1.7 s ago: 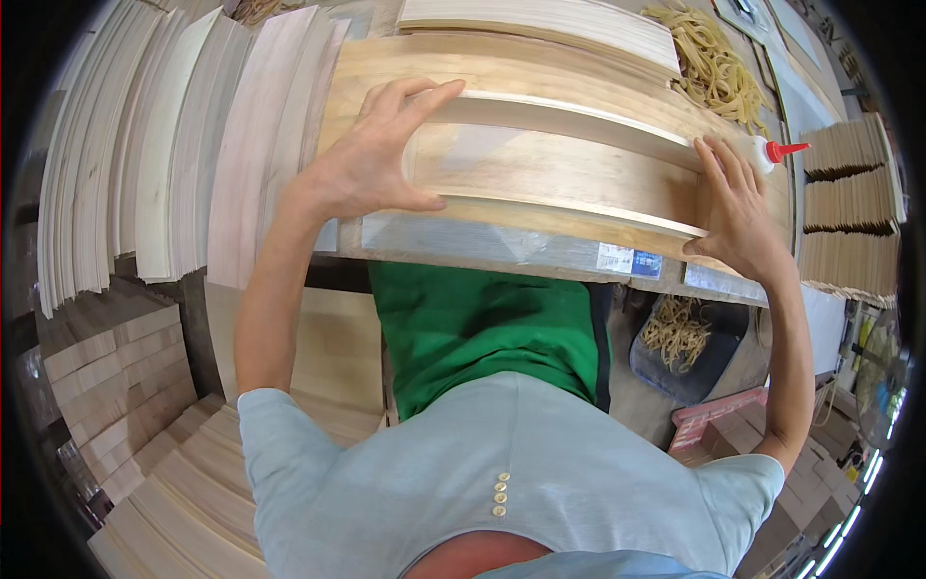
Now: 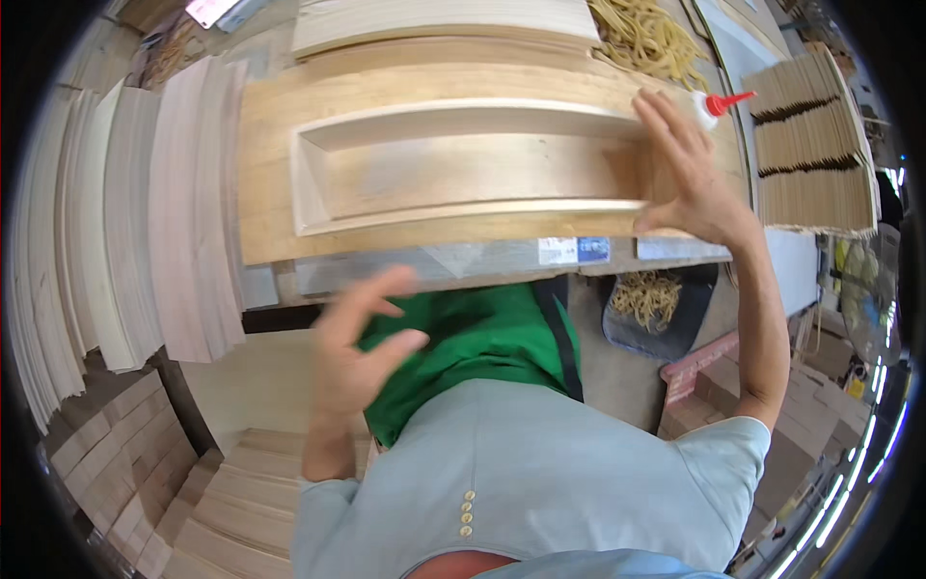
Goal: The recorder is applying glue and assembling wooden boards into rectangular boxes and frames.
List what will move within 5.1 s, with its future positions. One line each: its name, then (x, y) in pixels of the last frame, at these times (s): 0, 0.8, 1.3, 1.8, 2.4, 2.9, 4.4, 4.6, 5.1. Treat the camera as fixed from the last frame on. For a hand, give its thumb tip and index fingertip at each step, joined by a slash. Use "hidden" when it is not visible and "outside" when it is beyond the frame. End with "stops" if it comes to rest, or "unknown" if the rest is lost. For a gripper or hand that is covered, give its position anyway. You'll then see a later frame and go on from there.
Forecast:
long rectangular wooden box: (475, 164) (508, 165) (487, 167) (480, 159) (508, 166) (507, 153) (304, 402) (294, 423) (303, 416)
left hand: (420, 332)/(402, 257) (358, 231)/(366, 107) (355, 211)/(326, 89) (300, 124)/(318, 113) (295, 127)/(318, 115) (337, 172)/(327, 142) (402, 374)/(393, 365) (372, 373)/(363, 361) (311, 64)/(281, 45)
right hand: (637, 232)/(630, 108) (652, 211)/(653, 118) (655, 225)/(660, 118) (684, 136)/(667, 127) (685, 127)/(666, 126) (658, 121)/(642, 98) (360, 416)/(363, 411) (336, 422)/(331, 407) (598, 20)/(600, 21)

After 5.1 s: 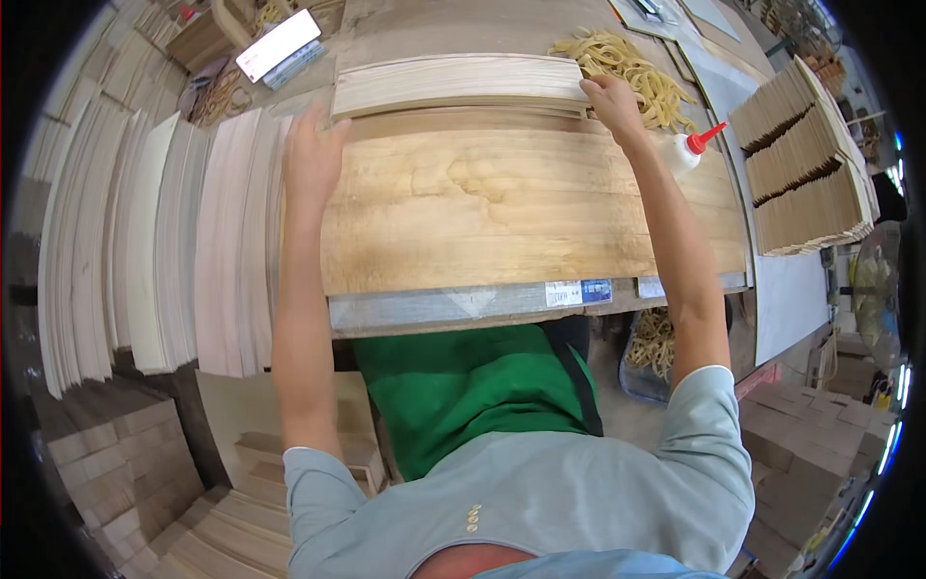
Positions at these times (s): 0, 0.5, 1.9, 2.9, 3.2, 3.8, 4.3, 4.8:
white glue bottle with red nozzle: (680, 152) (680, 152) (680, 152) (675, 156) (671, 154) (534, 152) (555, 134) (555, 134)
bunch of long grooved wooden boards: (460, 78) (459, 78) (469, 202) (449, 182) (450, 183) (434, 174) (481, 185) (481, 185)
left hand: (342, 129)/(316, 109) (350, 114)/(326, 97) (350, 275)/(326, 232) (363, 262)/(339, 201) (365, 260)/(343, 200) (359, 260)/(335, 200) (672, 214)/(691, 165) (854, 219)/(853, 187)
right hand: (584, 80)/(587, 80) (566, 89)/(571, 91) (595, 259)/(610, 210) (664, 162)/(699, 144) (649, 155)/(666, 136) (513, 178)/(544, 133) (809, 272)/(795, 259) (851, 237)/(835, 233)

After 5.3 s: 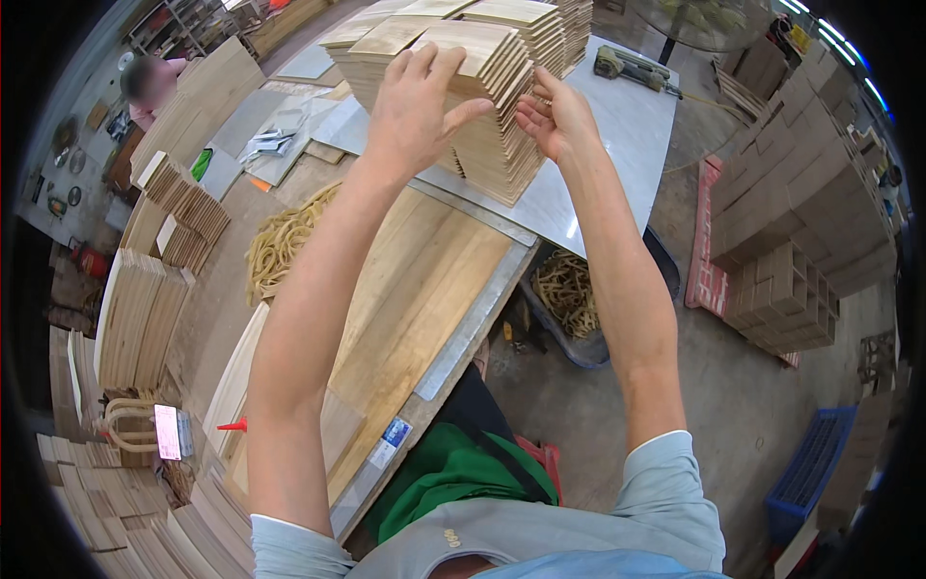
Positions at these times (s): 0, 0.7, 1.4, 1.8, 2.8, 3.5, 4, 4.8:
thick stack of small grooved wooden panels: (472, 69) (471, 70) (466, 69) (460, 70) (391, 348) (351, 298) (331, 283) (344, 289)
left hand: (486, 102)/(459, 51) (485, 107)/(463, 55) (478, 71)/(450, 59) (448, 100)/(430, 84) (335, 362)/(373, 336) (338, 316)/(329, 307) (323, 295)/(320, 302) (350, 315)/(317, 322)
right hand: (540, 66)/(530, 86) (539, 60)/(525, 74) (537, 49)/(524, 63) (524, 46)/(515, 54) (409, 366)/(393, 307) (361, 290)/(379, 275) (331, 273)/(351, 269) (354, 272)/(369, 269)

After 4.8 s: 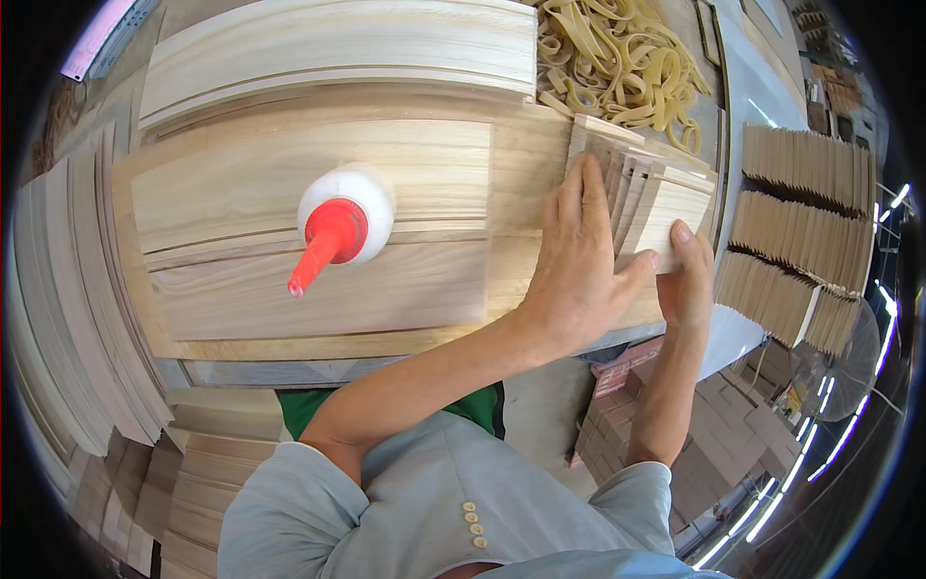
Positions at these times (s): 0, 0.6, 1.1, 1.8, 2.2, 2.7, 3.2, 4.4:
thick stack of small grooved wooden panels: (654, 207) (666, 289) (652, 328) (649, 329) (644, 315) (639, 311) (669, 267) (646, 229)
small square grooved wooden panel: (599, 142) (599, 142) (599, 142) (607, 141) (584, 159) (589, 158) (590, 146) (590, 146)
left hand: (648, 261)/(582, 164) (643, 346)/(636, 240) (652, 382)/(686, 297) (601, 150)/(601, 76) (562, 172)/(556, 152) (564, 202)/(562, 140) (654, 341)/(628, 230) (640, 282)/(581, 197)
right hand: (682, 223)/(660, 204) (688, 323)/(669, 263) (683, 352)/(671, 277) (676, 352)/(674, 308) (668, 355)/(666, 306) (671, 350)/(662, 300) (690, 292)/(665, 232) (681, 242)/(659, 216)

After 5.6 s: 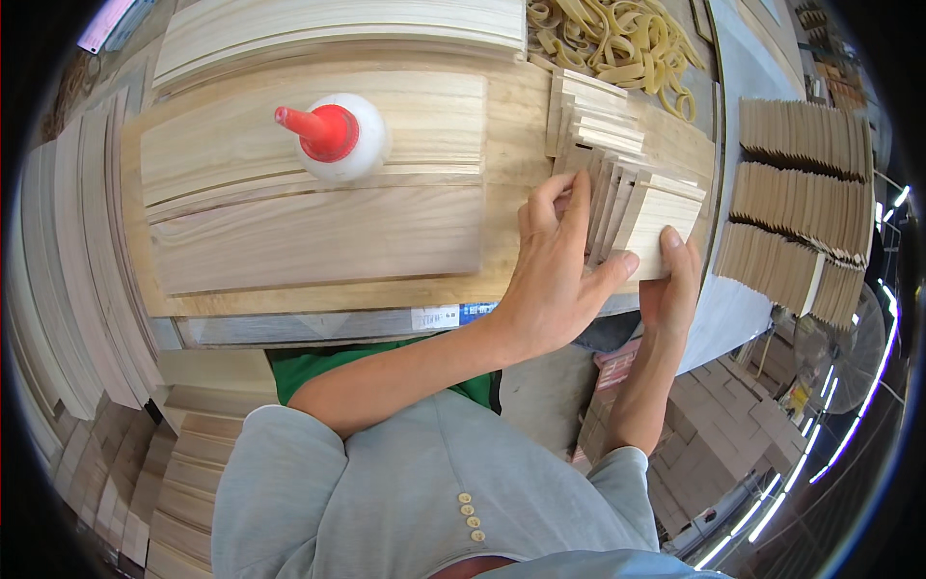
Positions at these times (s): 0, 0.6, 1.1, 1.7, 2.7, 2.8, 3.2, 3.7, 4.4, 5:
thick stack of small grooved wooden panels: (642, 217) (633, 232) (629, 250) (628, 253) (617, 275) (619, 282) (621, 288) (710, 179) (699, 151) (704, 170)
left hand: (623, 262)/(575, 177) (609, 271)/(564, 190) (599, 285)/(567, 205) (594, 284)/(570, 207) (582, 309)/(559, 235) (580, 312)/(560, 238) (580, 321)/(564, 241) (704, 232)/(676, 150) (700, 195)/(658, 133) (708, 220)/(663, 150)
right hand: (673, 228)/(653, 206) (657, 237)/(643, 211) (647, 256)/(640, 223) (643, 258)/(637, 226) (630, 274)/(631, 243) (630, 278)/(632, 246) (630, 284)/(635, 250) (720, 186)/(708, 170) (710, 159)/(699, 154) (711, 178)/(702, 168)

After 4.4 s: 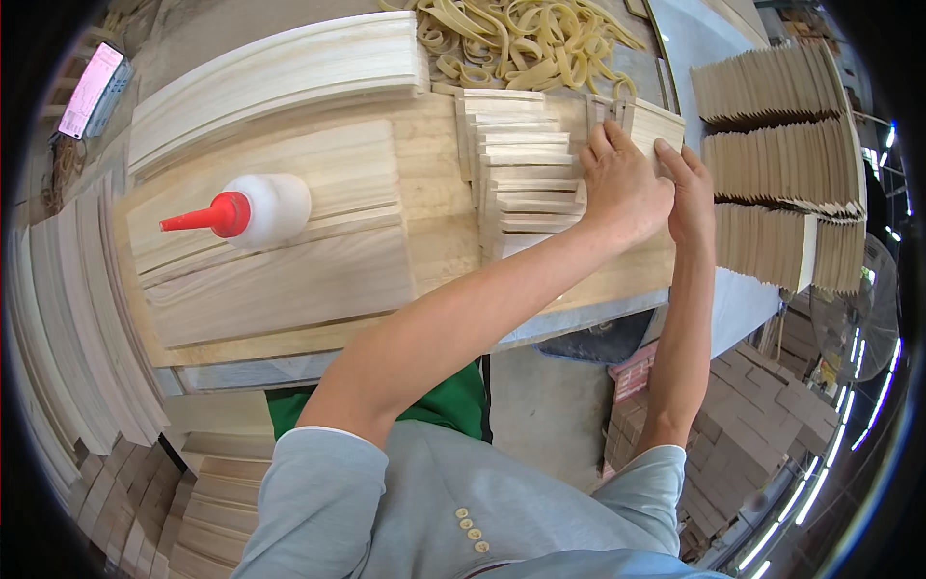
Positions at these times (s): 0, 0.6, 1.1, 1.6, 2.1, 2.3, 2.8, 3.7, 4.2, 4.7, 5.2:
thick stack of small grooved wooden panels: (642, 136) (651, 155) (651, 165) (656, 180) (651, 188) (650, 197) (636, 196) (644, 181) stops
short stack of small grooved wooden panels: (799, 250) (799, 250) (799, 250) (799, 250) (799, 250) (799, 250) (799, 250) (793, 241) (801, 260) (739, 353) (643, 380)
left hand: (655, 183)/(599, 128) (668, 208)/(607, 144) (662, 219)/(603, 152) (668, 241)/(612, 167) (658, 249)/(613, 175) (659, 260)/(612, 185) (648, 273)/(610, 198) (790, 238)/(775, 182) (806, 262)/(798, 204) (711, 350)/(752, 371) (622, 380)/(658, 317)
right hand: (661, 141)/(653, 140) (666, 162)/(659, 155) (660, 166)/(660, 160) (666, 181)/(663, 172) (660, 185)/(667, 174) (655, 194)/(667, 181) (650, 197)/(676, 185) (795, 272)/(779, 260) (786, 286)/(779, 267) (752, 356)/(742, 316) (647, 395)/(691, 312)

